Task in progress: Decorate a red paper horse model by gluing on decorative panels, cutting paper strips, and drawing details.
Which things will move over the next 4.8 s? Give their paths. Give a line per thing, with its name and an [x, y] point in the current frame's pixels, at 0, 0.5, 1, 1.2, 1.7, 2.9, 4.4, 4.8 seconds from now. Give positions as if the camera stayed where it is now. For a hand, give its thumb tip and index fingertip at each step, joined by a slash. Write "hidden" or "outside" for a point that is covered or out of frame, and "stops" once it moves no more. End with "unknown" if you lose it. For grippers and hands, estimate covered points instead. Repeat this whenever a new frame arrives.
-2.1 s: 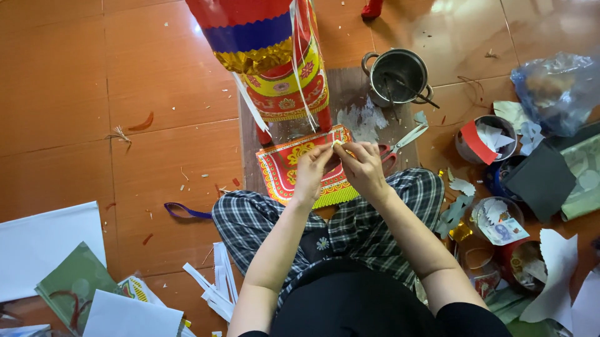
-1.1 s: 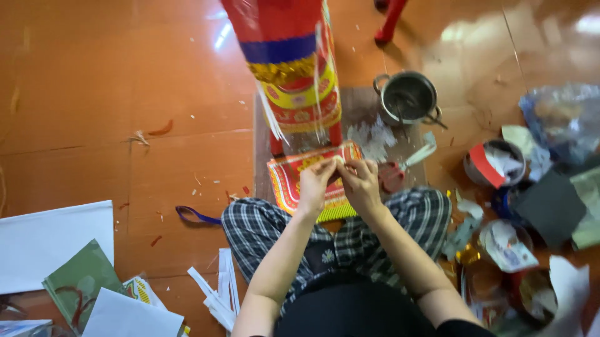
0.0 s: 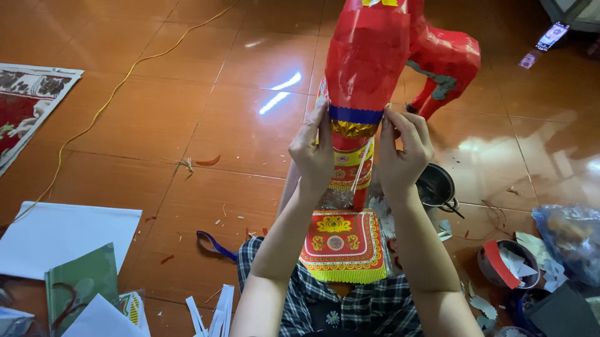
small yellow paper flower: [387, 107] [390, 110] [390, 115] [389, 120] hidden hidden hidden hidden
white jagged paper cutout: hidden hidden hidden hidden hidden hidden [351, 219] [363, 166]
left hand: [328, 112]/[328, 100] [333, 128]/[331, 100] [341, 139]/[330, 111] [322, 144]/[316, 112] [284, 230]/[282, 222] [291, 266]/[292, 263] [367, 229]/[355, 222] [365, 180]/[344, 148]
right hand: [388, 114]/[387, 106] [393, 112]/[395, 106] [390, 121]/[392, 111] [386, 133]/[400, 120] [451, 271]/[453, 271] [499, 249]/[501, 252] [358, 226]/[360, 214] [378, 136]/[383, 137]

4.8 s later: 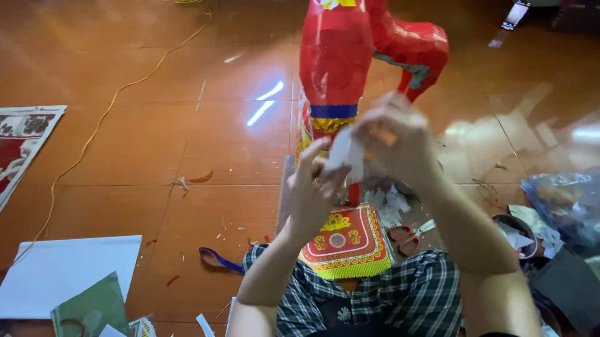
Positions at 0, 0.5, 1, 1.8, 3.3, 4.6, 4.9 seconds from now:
white jagged paper cutout: [344, 154] [342, 59] [341, 57] [337, 53] [338, 60] hidden hidden
left hand: [347, 167]/[325, 140] [346, 80]/[294, 36] [346, 76]/[298, 33] [326, 70]/[301, 29] [331, 34]/[306, 8] [252, 186]/[253, 180] [311, 283]/[312, 278]
right hand: [354, 126]/[358, 126] [345, 29]/[349, 23] [343, 27]/outside [356, 80]/[379, 33] [346, 30]/outside [417, 226]/[419, 220] [456, 286]/[453, 290]

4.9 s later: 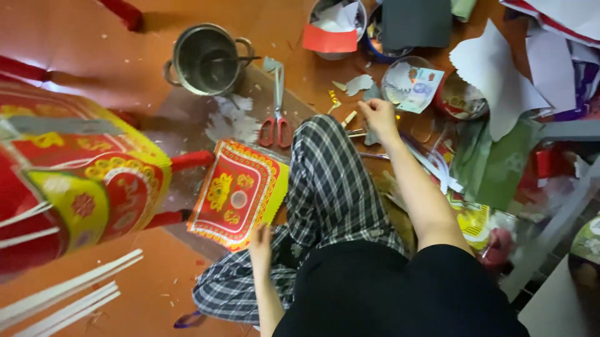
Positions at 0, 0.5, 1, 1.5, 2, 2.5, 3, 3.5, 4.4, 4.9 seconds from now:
paper eye cutout: hidden hidden hidden [414, 45] [359, 109] [295, 184] [322, 182] [325, 184] outside outside
paper eye cutout: hidden hidden hidden hidden hidden hidden hidden hidden [100, 95] outside
black paper sheet: [417, 21] [425, 4] [429, 7] stops
left hand: [267, 229]/[265, 224] [277, 224]/[274, 217] [278, 225]/[275, 219] [277, 225]/[274, 220] [288, 204]/[290, 204] [294, 182]/[292, 178] [320, 186]/[323, 184] [323, 187]/[326, 182] outside outside
right hand: [357, 102]/[358, 108] [392, 41]/[397, 44] [393, 54]/[391, 51] [412, 50]/[414, 45] [337, 121]/[331, 118] [341, 86]/[336, 82] [384, 48]/[384, 51] [390, 44]/[390, 41] [91, 109]/[77, 105] outside

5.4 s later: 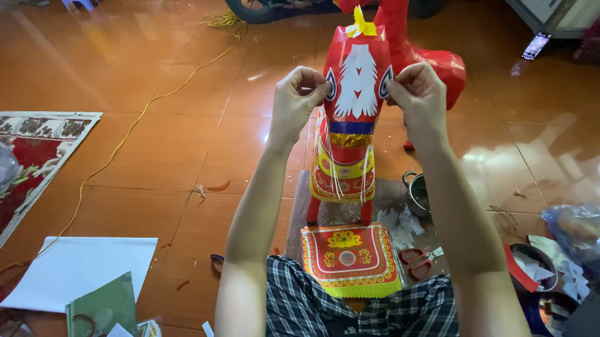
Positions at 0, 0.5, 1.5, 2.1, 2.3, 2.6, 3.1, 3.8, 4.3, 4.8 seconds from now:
paper eye cutout: [331, 85] [330, 85] [329, 82] [327, 77] [328, 78] [329, 82] [313, 88] stops
paper eye cutout: [385, 82] [382, 84] [381, 82] [380, 76] [381, 77] [380, 85] [363, 88] stops
blue and white pen: outside outside outside outside outside outside outside outside outside [510, 287]
left hand: [329, 86]/[324, 83] [329, 88]/[326, 83] [317, 104]/[334, 74] [318, 113]/[335, 86] [319, 112]/[336, 86] [313, 115]/[331, 91] [307, 126]/[323, 114] [299, 281]/[305, 274] [314, 268]/[318, 263] [288, 188]/[278, 168]
right hand: [390, 85]/[398, 80] [382, 87]/[391, 80] [396, 84]/[390, 74] [390, 101]/[376, 81] [390, 100]/[377, 82] [393, 95]/[382, 76] [403, 134]/[405, 112] [474, 336]/[476, 330] outside [500, 298]/[502, 292]

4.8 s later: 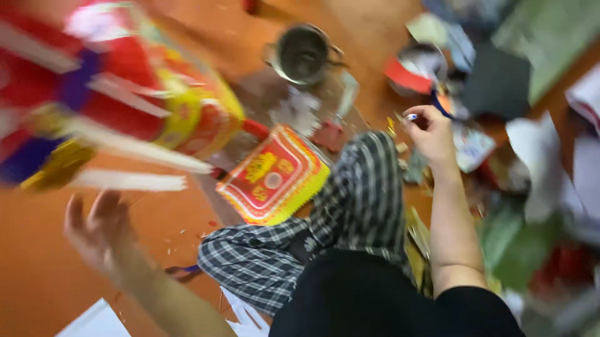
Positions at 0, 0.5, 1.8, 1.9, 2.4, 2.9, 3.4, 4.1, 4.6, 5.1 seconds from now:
decorated red paper horse: [131, 94] [131, 94] [103, 80] [102, 80] [94, 81] [144, 131] [139, 142] [133, 142] [132, 161] [126, 170]
blue and white pen: [408, 117] outside outside outside hidden hidden hidden hidden hidden hidden
left hand: [115, 212]/[78, 199] [10, 223]/outside [16, 150]/outside [10, 148]/outside [16, 161]/outside [169, 273]/[67, 235] [176, 280]/[81, 242] [180, 283]/[84, 244] [184, 276]/[82, 246] [180, 288]/[76, 253]

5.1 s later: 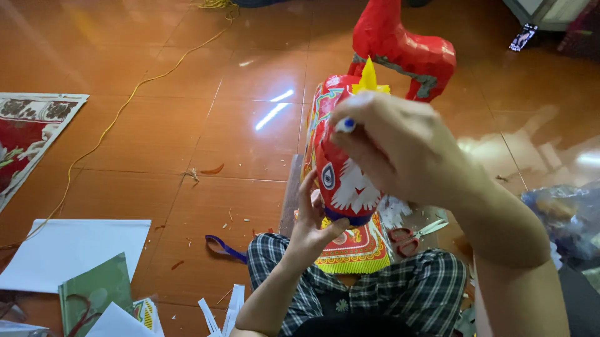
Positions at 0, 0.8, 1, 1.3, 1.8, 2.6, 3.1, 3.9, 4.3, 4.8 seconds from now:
decorated red paper horse: [336, 159] [337, 137] [331, 133] [336, 131] [347, 135] [207, 147] [167, 152] [169, 147] stops
plain red paper horse: [403, 54] [403, 54] [403, 54] [403, 54] [403, 54] [403, 54] [403, 54] [403, 54] [339, 48] [346, 104]
blue and white pen: [345, 125] [361, 232] [362, 239] [363, 246] [363, 246] [363, 246] [363, 246] [363, 246] [363, 246] hidden
left hand: [343, 226]/[317, 170] [315, 161]/[298, 136] [284, 147]/[284, 131] [296, 161]/[287, 151] [316, 210]/[310, 202] [281, 250]/[280, 257] [283, 249]/[279, 249] [277, 257]/[275, 260] [277, 262]/[275, 264] [282, 243]/[281, 246]
right hand: [337, 136]/[338, 122] [396, 210]/[396, 210] [363, 256]/[368, 257] [366, 230]/[368, 227] [351, 206]/[353, 196] [223, 214]/[227, 206] [201, 221]/[200, 208] [345, 116]/[363, 110] [350, 108]/[358, 96] [314, 165]/[329, 151]

